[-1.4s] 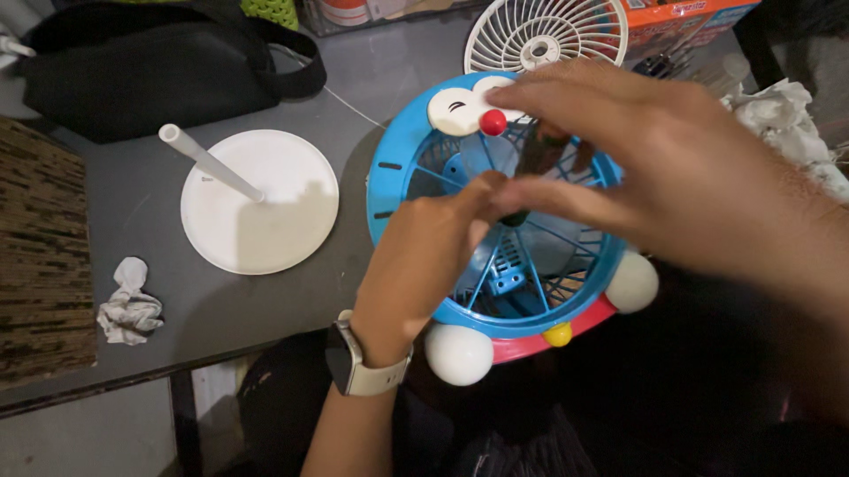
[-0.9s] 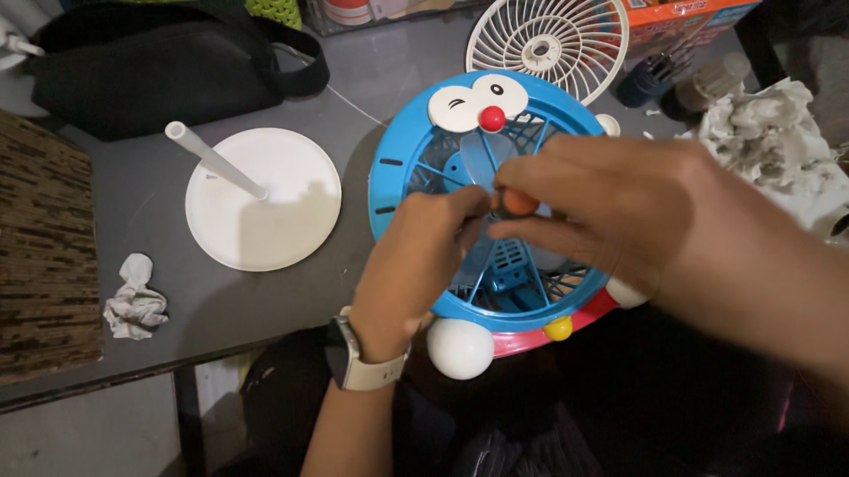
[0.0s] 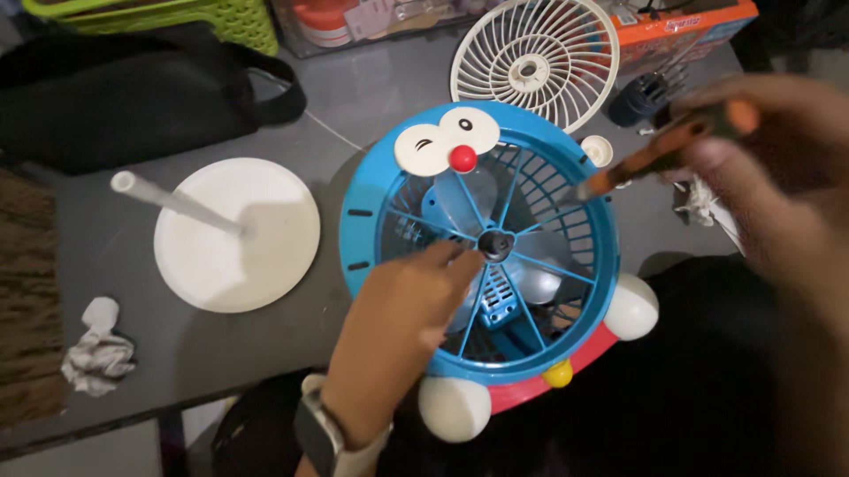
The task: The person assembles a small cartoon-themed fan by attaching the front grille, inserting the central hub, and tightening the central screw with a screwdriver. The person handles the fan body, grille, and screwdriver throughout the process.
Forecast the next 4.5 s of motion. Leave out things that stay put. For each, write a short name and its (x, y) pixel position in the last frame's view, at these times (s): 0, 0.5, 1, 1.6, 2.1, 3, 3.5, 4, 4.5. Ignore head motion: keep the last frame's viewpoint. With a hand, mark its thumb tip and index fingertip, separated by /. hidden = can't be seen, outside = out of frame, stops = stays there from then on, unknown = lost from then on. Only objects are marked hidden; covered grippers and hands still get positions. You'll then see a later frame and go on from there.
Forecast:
orange and dark green screwdriver: (657, 154) (602, 188) (590, 198) (584, 204) (584, 181) (636, 161) (532, 209) (536, 226) (518, 204)
left hand: (462, 289)/(480, 262) (463, 293)/(472, 268) (466, 295)/(472, 269) (497, 295)/(476, 238) (502, 293)/(478, 239) (503, 291)/(481, 240) (503, 285)/(471, 251) stops
right hand: (690, 150)/(699, 108) (621, 188)/(624, 135) (601, 213)/(594, 156) (608, 242)/(561, 182) (566, 221)/(594, 187) (651, 180)/(649, 139) (550, 239)/(535, 181) (567, 257)/(506, 210) (521, 261)/(542, 216)

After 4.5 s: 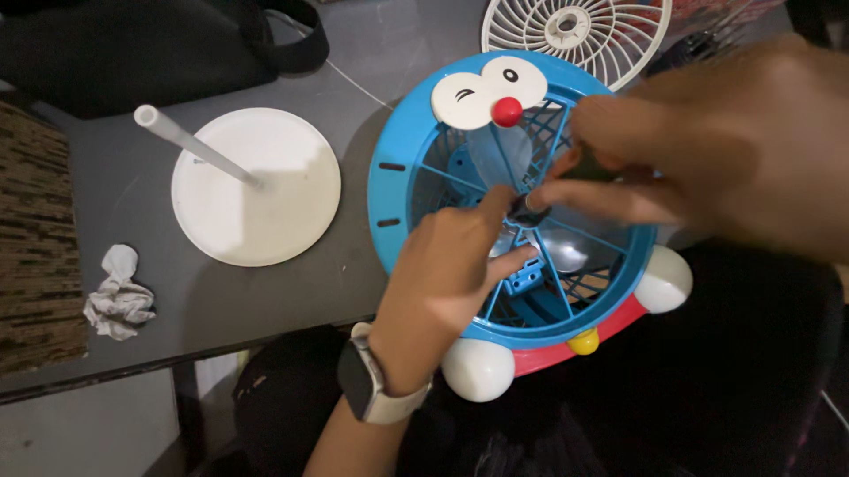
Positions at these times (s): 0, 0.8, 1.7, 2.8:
orange and dark green screwdriver: (570, 163) (556, 204) hidden hidden
left hand: (538, 256)/(510, 215) (533, 254)/(506, 211) (531, 243)/(504, 214) (531, 237)/(523, 196)
right hand: (569, 225)/(596, 177) (624, 238)/(572, 194) (578, 215)/(615, 206) (639, 192)/(641, 176)

